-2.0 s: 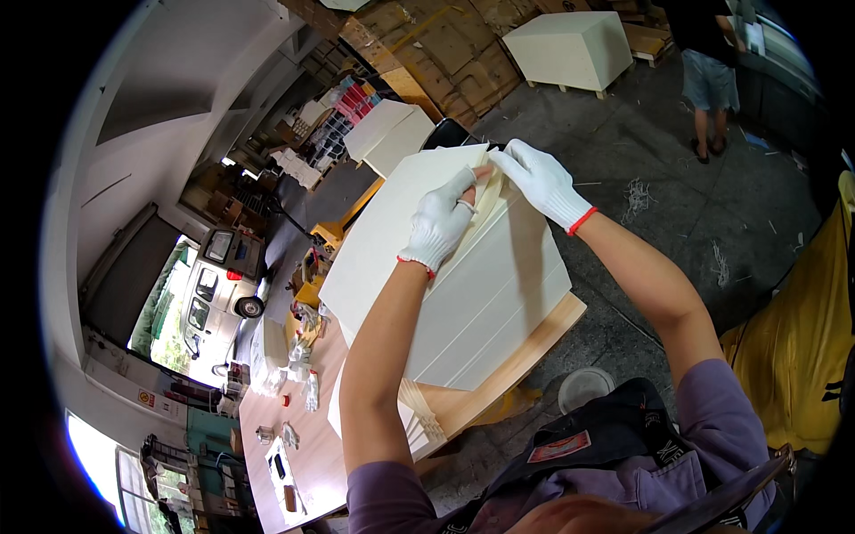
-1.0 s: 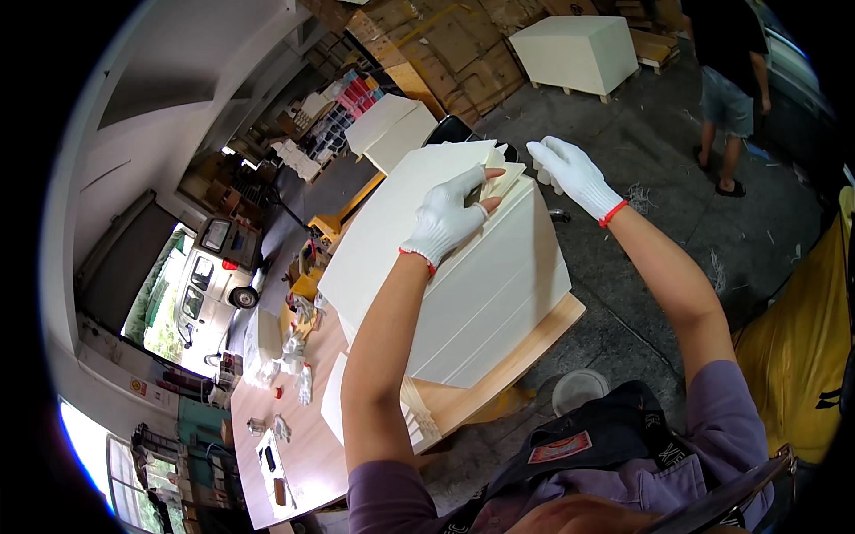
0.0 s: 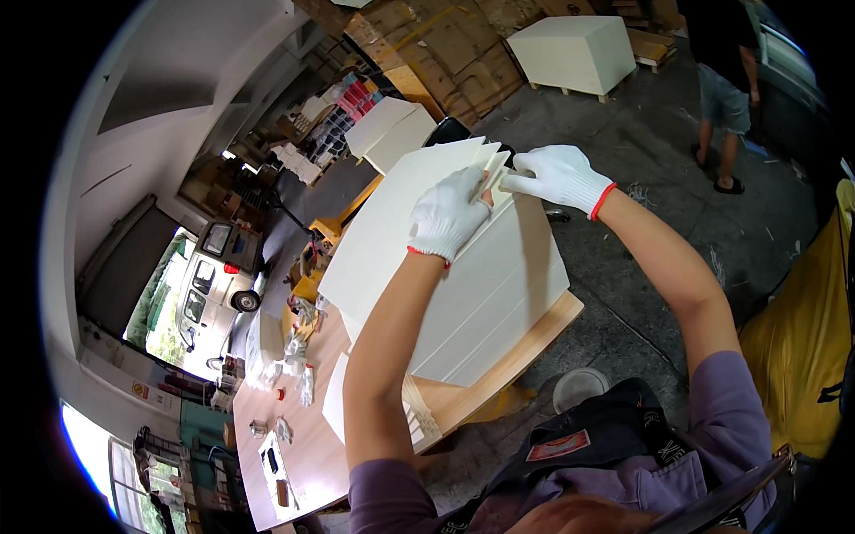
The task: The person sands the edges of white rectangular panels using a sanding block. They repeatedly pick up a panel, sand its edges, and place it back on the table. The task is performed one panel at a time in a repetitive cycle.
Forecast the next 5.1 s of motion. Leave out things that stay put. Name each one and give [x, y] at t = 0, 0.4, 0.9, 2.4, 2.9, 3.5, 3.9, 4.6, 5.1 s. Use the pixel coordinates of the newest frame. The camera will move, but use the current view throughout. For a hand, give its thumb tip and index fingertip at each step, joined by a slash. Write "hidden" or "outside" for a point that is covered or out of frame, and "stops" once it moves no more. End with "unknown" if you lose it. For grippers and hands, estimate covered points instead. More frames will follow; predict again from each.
bundle of white sheets: [398, 223] [400, 221] [400, 218] [401, 218] [401, 218] [393, 229] [390, 241] [430, 315] [267, 409]
left hand: [485, 196]/[480, 176] [486, 191]/[482, 172] [490, 198]/[482, 177] [480, 191]/[485, 176] [492, 203]/[486, 182] [477, 205]/[469, 151] [480, 337]/[479, 303] [413, 371]/[425, 359] [341, 455]/[336, 441]
right hand: [507, 183]/[530, 177] [494, 156]/[495, 160] [502, 150]/[505, 162] [499, 151]/[510, 165] [501, 151]/[510, 165] [494, 140]/[486, 145] [446, 202]/[438, 197] [568, 215]/[553, 213] [356, 416]/[350, 389]

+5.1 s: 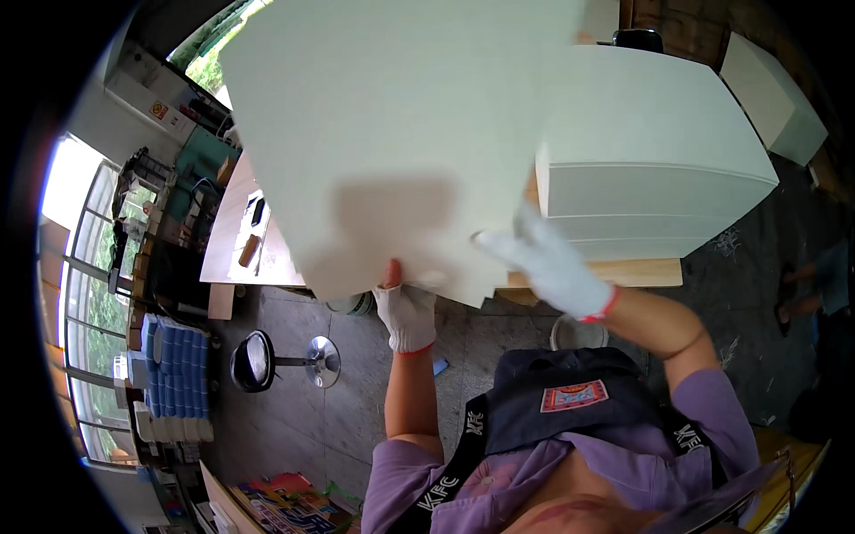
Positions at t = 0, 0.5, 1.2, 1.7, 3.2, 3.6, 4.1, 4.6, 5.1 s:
bundle of white sheets: [398, 140] [407, 204] [436, 195] stops
bundle of white sheets: [641, 109] [641, 109] [641, 109] [641, 109] [624, 90] stops
left hand: [391, 259]/[391, 237] [413, 259]/[416, 258] [401, 290]/[403, 279] [675, 164]/[689, 150] [749, 150]/[751, 129] [743, 159]/[748, 138] [739, 156]/[742, 137] [747, 146]/[752, 134] [741, 161]/[742, 140]
right hand: [494, 232]/[486, 188] [455, 234]/[463, 244] [534, 280]/[532, 286] [788, 219]/[769, 219] [780, 140]/[764, 151] stops

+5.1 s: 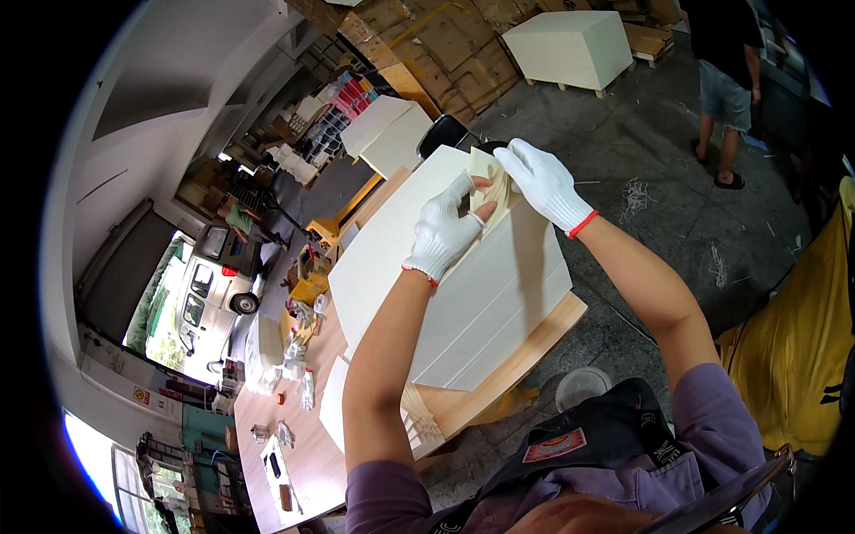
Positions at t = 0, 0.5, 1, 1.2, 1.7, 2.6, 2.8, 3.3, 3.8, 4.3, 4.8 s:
right hand: [499, 152]/[512, 169] [514, 177]/[539, 177] [496, 178]/[507, 166] [495, 160]/[508, 167] [504, 154]/[519, 170] [505, 153]/[518, 172] [501, 156]/[514, 174] [504, 156]/[516, 173] [505, 155]/[517, 173] [515, 187]/[540, 188] [496, 174]/[507, 169]

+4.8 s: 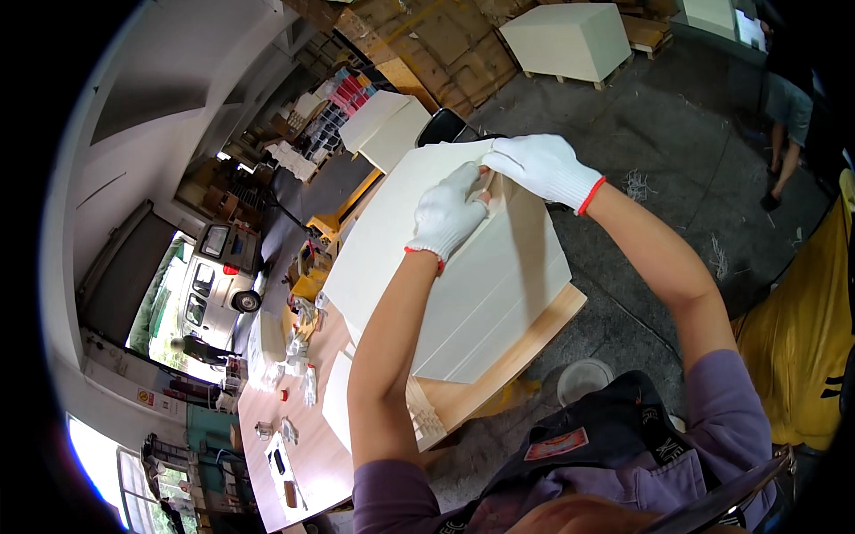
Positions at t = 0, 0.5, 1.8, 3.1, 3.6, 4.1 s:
right hand: [490, 167]/[501, 163] [499, 147]/[506, 165] [499, 149]/[511, 166] [502, 150]/[514, 165] [511, 184]/[534, 178] [494, 156]/[497, 163]

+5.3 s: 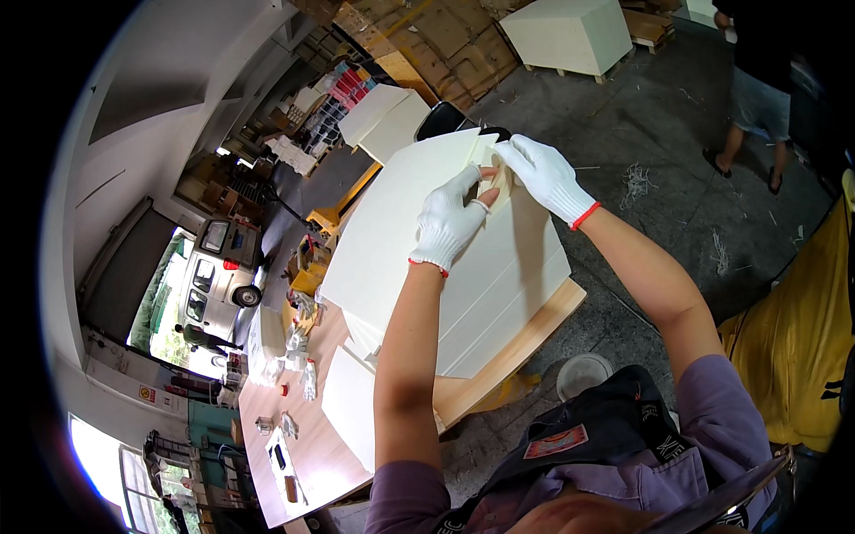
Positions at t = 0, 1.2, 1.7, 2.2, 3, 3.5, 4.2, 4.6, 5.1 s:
bundle of white sheets: [399, 218] [402, 217] [396, 218] [392, 238] [421, 327] [271, 399] [352, 411] [356, 401] [356, 401]
left hand: [496, 194]/[489, 175] [495, 194]/[491, 176] [487, 203]/[493, 167] [483, 307]/[478, 287] [419, 384]/[420, 366] [339, 460]/[330, 448] [384, 442]/[384, 439] [399, 466]/[385, 464] [430, 252]/[430, 231]
right hand: [500, 146]/[510, 158] [502, 146]/[515, 160] [511, 132]/[521, 136] [448, 204]/[443, 205] [561, 232]/[544, 226] [358, 429]/[360, 404] [395, 407]/[409, 408] [498, 384]/[508, 388] [550, 159]/[559, 170]

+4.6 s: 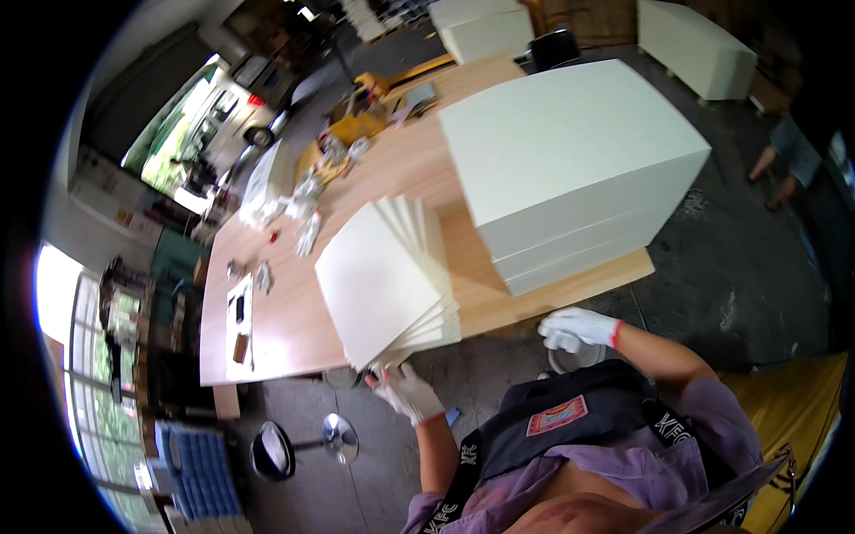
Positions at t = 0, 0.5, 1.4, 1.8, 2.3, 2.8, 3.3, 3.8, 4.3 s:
bundle of white sheets: [568, 133] [568, 133] [526, 120] [527, 118] [526, 120] [525, 119] [524, 119] [523, 120] [529, 117]
left hand: [394, 368]/[377, 361] [619, 148]/[631, 129] [656, 133]/[659, 115] [664, 134]/[664, 108] [665, 142]/[666, 117] [661, 134]/[660, 120] [663, 128]/[664, 115] [665, 143]/[658, 122] [660, 144]/[672, 118]
right hand: [545, 316]/[545, 324] [721, 146]/[710, 157] [694, 98]/[682, 118] [698, 101]/[684, 119] [696, 102]/[682, 114] [694, 102]/[682, 115] [693, 103]/[682, 114] [693, 103]/[683, 117] [702, 115]/[704, 134]

